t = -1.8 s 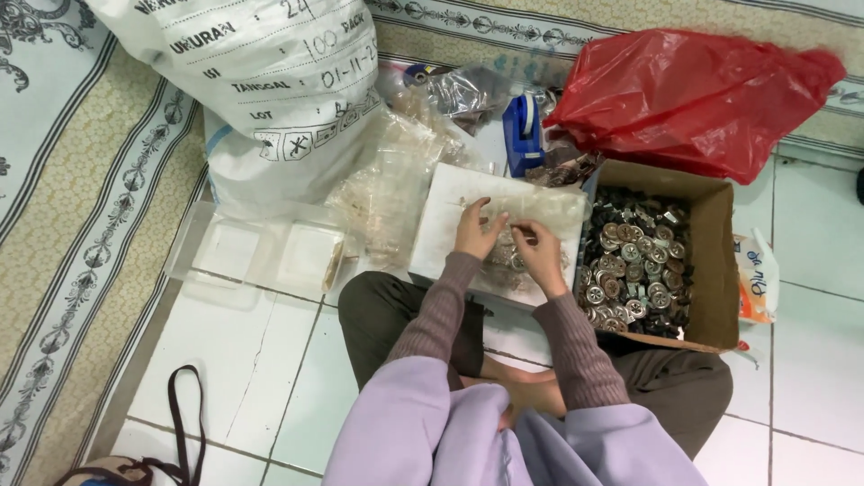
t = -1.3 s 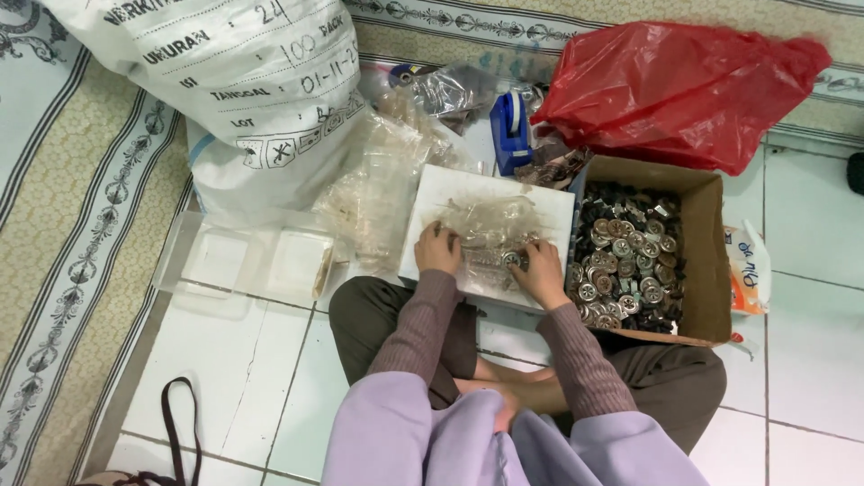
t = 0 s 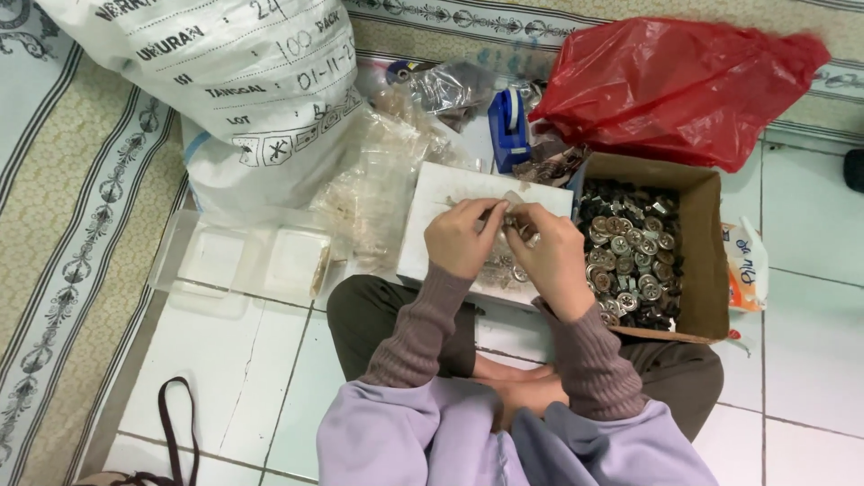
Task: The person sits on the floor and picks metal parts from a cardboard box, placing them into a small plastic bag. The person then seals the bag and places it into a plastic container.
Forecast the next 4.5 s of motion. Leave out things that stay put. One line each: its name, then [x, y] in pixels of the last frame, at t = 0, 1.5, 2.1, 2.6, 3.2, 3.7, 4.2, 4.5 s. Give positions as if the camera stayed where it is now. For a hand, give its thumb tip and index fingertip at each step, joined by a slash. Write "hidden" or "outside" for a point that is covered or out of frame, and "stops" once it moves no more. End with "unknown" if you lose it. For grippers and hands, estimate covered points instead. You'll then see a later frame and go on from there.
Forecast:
small clear plastic bag: [499, 229] [466, 229] [476, 226] [476, 227] [469, 232] [480, 236] [473, 230] [472, 232]
round silver metal part: hidden hidden hidden [514, 225] [514, 228] [506, 241] hidden hidden
left hand: [504, 204]/[499, 204] [483, 208]/[480, 203] [454, 192]/[451, 188] [474, 198]/[470, 193] [490, 218]/[490, 213] [476, 202]/[476, 198] [460, 187]/[462, 182] [503, 228]/[504, 221]
right hand: [507, 229]/[510, 214] [508, 214]/[520, 209] [510, 215]/[510, 206] [512, 234]/[528, 218] [517, 229]/[526, 222] [482, 236]/[488, 216] [520, 240]/[535, 224] [520, 239]/[531, 231]

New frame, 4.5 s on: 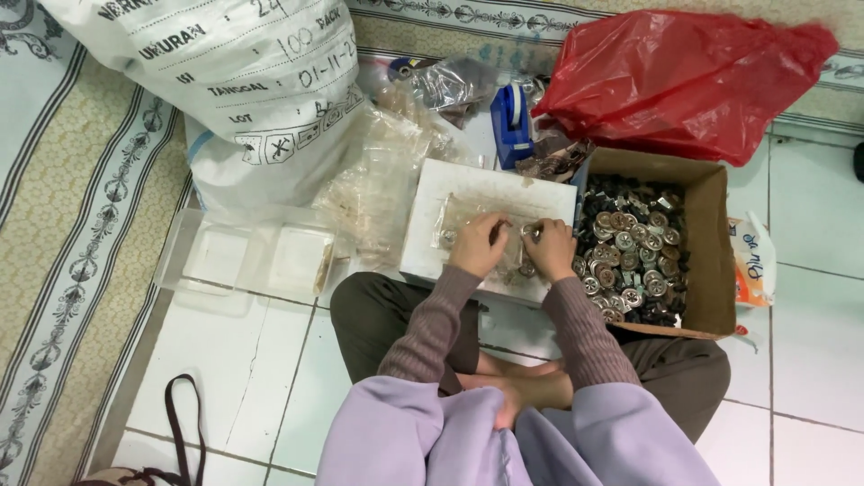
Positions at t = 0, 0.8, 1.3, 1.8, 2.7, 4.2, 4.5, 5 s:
small clear plastic bag: [475, 231] [481, 234] [486, 241] [451, 220] [465, 232] [489, 239] stops
round silver metal part: [532, 232] [533, 214] hidden hidden hidden hidden hidden hidden
round silver metal part: [527, 267] [527, 267] [527, 267] [527, 267] hidden [530, 265] [538, 258] [542, 253]
left hand: [507, 226]/[507, 219] [496, 212]/[491, 208] [493, 209]/[491, 205] [425, 182]/[423, 176] [497, 219]/[494, 214] [501, 215]/[499, 211] [512, 222]/[509, 218] [507, 221]/[505, 217]
right hand: [525, 237]/[535, 229] [525, 211]/[536, 205] [483, 242]/[489, 223] [530, 218]/[529, 200] [507, 263]/[523, 246] [517, 278]/[531, 264] [522, 271]/[534, 256] [533, 258]/[535, 246]

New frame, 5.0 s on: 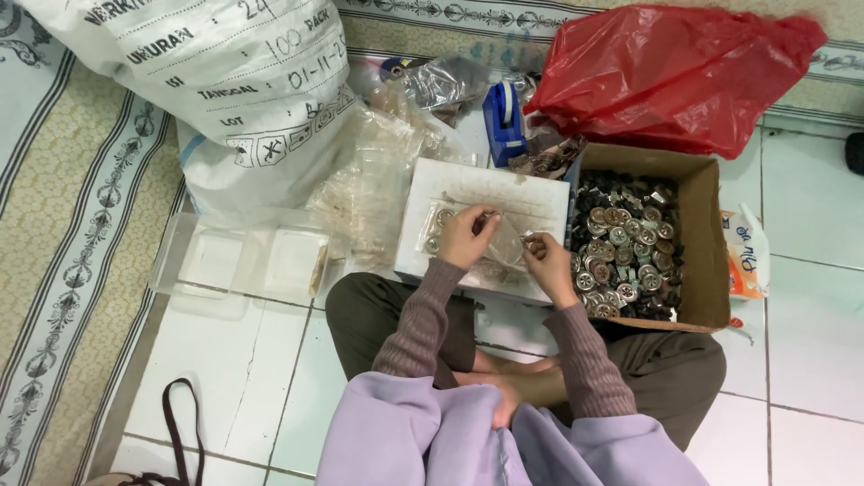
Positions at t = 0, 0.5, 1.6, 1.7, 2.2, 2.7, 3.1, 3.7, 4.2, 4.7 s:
small clear plastic bag: [483, 235] [482, 238] [486, 235] [488, 233] [489, 236] [448, 219] [494, 235] [499, 240] [530, 235] [516, 242]
round silver metal part: [535, 247] [503, 238] hidden hidden hidden hidden hidden hidden hidden hidden
left hand: [497, 215]/[496, 212] [487, 209]/[486, 204] [499, 217]/[498, 212] [499, 217]/[499, 213] [504, 209]/[501, 207] [428, 183]/[427, 177] [485, 203]/[484, 201] [473, 200]/[479, 195] [511, 213]/[507, 211] [486, 207]/[483, 204]
right hand: [526, 252]/[527, 240] [486, 245]/[493, 228] [510, 256]/[528, 237] [509, 257]/[528, 237] [502, 236]/[512, 229] [543, 242]/[554, 229] [539, 255]/[553, 246] [584, 227]/[582, 223] [562, 227]/[545, 221] [553, 230]/[532, 239]

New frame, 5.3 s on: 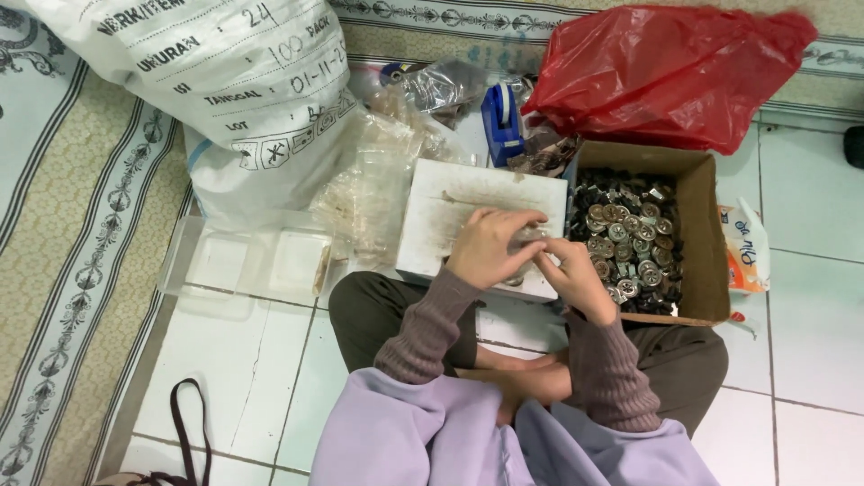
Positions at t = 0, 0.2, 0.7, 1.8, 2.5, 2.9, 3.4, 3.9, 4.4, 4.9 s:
small clear plastic bag: [521, 252] [514, 263] [505, 266] [517, 249] [522, 253] [519, 256] [503, 242] [512, 217] [527, 212] [496, 165]
left hand: [544, 242]/[545, 221] [532, 249]/[528, 242] [529, 246]/[523, 236] [505, 227]/[500, 217] [491, 241]/[491, 232] [484, 237]/[486, 230] [469, 215]/[485, 206] [481, 248]/[480, 244] [507, 274]/[507, 239] [512, 232]/[511, 222]
right hand: [534, 241]/[520, 253] [524, 254]/[516, 264] [518, 259]/[510, 268] [547, 242]/[531, 243] [554, 244]/[536, 246] [552, 248]/[536, 250] [538, 243]/[524, 238] [548, 204]/[537, 203] [569, 202]/[559, 207] [514, 246]/[508, 229]

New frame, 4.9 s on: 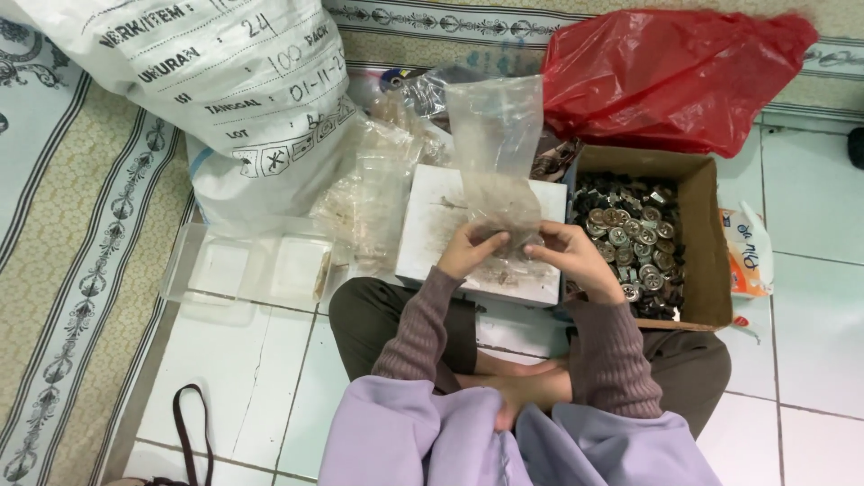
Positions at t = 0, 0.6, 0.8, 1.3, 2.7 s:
small clear plastic bag: [497, 169] [511, 162] [526, 162] [499, 166] [486, 205]
left hand: [513, 236]/[513, 226] [530, 247]/[518, 228] [527, 250]/[510, 226] [514, 228]/[516, 232] [506, 210]/[481, 140]
right hand: [516, 251]/[509, 234] [523, 233]/[525, 216] [517, 234]/[523, 219] [538, 223]/[527, 226] [524, 241]/[511, 235]

